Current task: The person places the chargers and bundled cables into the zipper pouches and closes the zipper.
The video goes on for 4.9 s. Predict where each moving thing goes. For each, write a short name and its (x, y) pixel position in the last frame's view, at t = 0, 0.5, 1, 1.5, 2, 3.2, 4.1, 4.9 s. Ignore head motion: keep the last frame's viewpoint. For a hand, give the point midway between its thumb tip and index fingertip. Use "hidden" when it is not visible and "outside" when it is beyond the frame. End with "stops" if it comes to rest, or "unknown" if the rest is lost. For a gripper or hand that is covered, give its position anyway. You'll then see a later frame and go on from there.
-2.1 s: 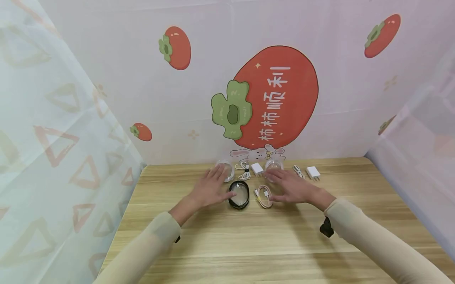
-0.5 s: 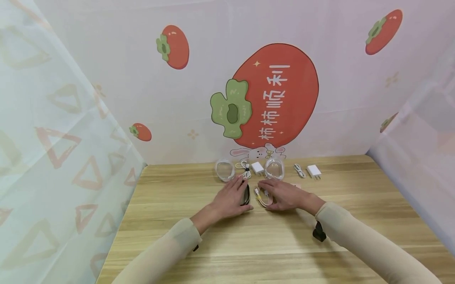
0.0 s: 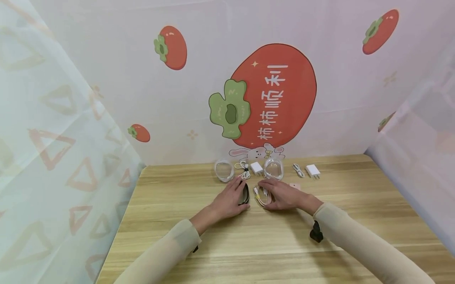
round black zipper pouch: (244, 194) (243, 194) (243, 194) (242, 195) (241, 194) (238, 193) stops
coiled pink cable: (263, 196) (263, 196) (263, 196) (262, 196) (261, 194) (249, 190) (244, 193) (242, 193)
left hand: (247, 194) (247, 194) (248, 190) (249, 193) (245, 192) (239, 188) (237, 189) (233, 190)
right hand: (262, 196) (261, 196) (261, 196) (261, 197) (260, 194) (248, 190) (241, 195) (239, 195)

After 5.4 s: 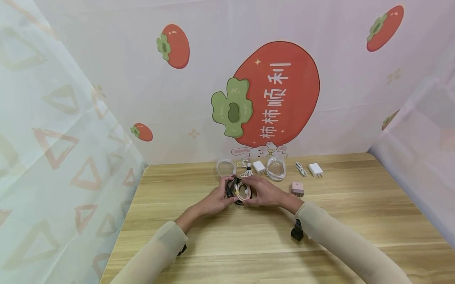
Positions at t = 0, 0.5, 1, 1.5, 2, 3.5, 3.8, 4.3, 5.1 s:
right hand: (242, 192) (243, 190) (243, 191) (243, 191) (253, 185) (282, 181) (286, 182) (290, 186) (291, 190)

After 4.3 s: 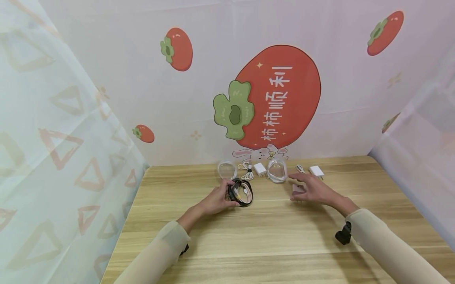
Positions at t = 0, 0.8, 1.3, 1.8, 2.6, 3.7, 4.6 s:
pink charger: (299, 189) (299, 190) (298, 189) (298, 188) (294, 190) (279, 188) (266, 188)
right hand: (291, 188) (292, 192) (292, 190) (292, 190) (287, 192) (273, 191) (260, 189)

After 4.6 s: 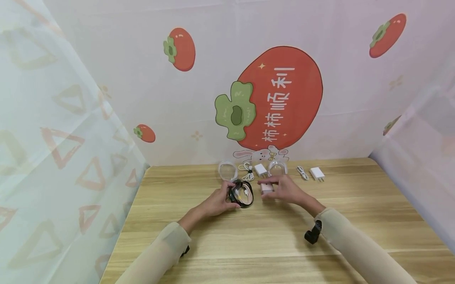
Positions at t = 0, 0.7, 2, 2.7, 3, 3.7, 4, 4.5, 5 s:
pink charger: (267, 189) (256, 188) (245, 193) stops
left hand: (237, 197) (237, 197) (237, 196) (237, 196) (237, 196) (238, 194) (239, 193) (241, 188) (243, 190)
right hand: (261, 190) (249, 191) (241, 193) (247, 192) (248, 193) (248, 193) (248, 193) (251, 193) (252, 185)

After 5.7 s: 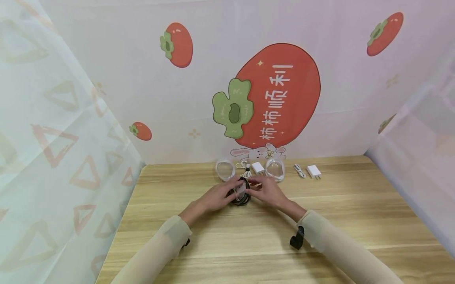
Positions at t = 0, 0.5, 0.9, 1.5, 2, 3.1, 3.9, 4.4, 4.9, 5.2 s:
right hand: (246, 187) (247, 187) (248, 184) (246, 182) (244, 181) (256, 181) (261, 196) (256, 206) (253, 206) (251, 207)

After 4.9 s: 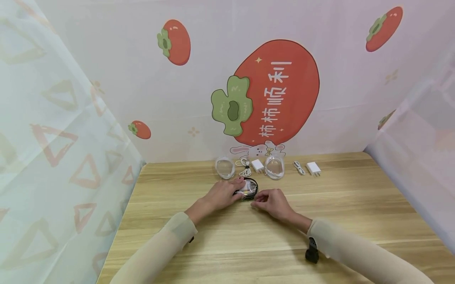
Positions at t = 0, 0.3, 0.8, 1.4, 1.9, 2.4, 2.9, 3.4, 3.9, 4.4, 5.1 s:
right hand: (253, 204) (251, 204) (250, 204) (250, 202) (253, 202) (256, 201) (262, 193) (261, 197) (255, 203) (256, 203) (260, 197)

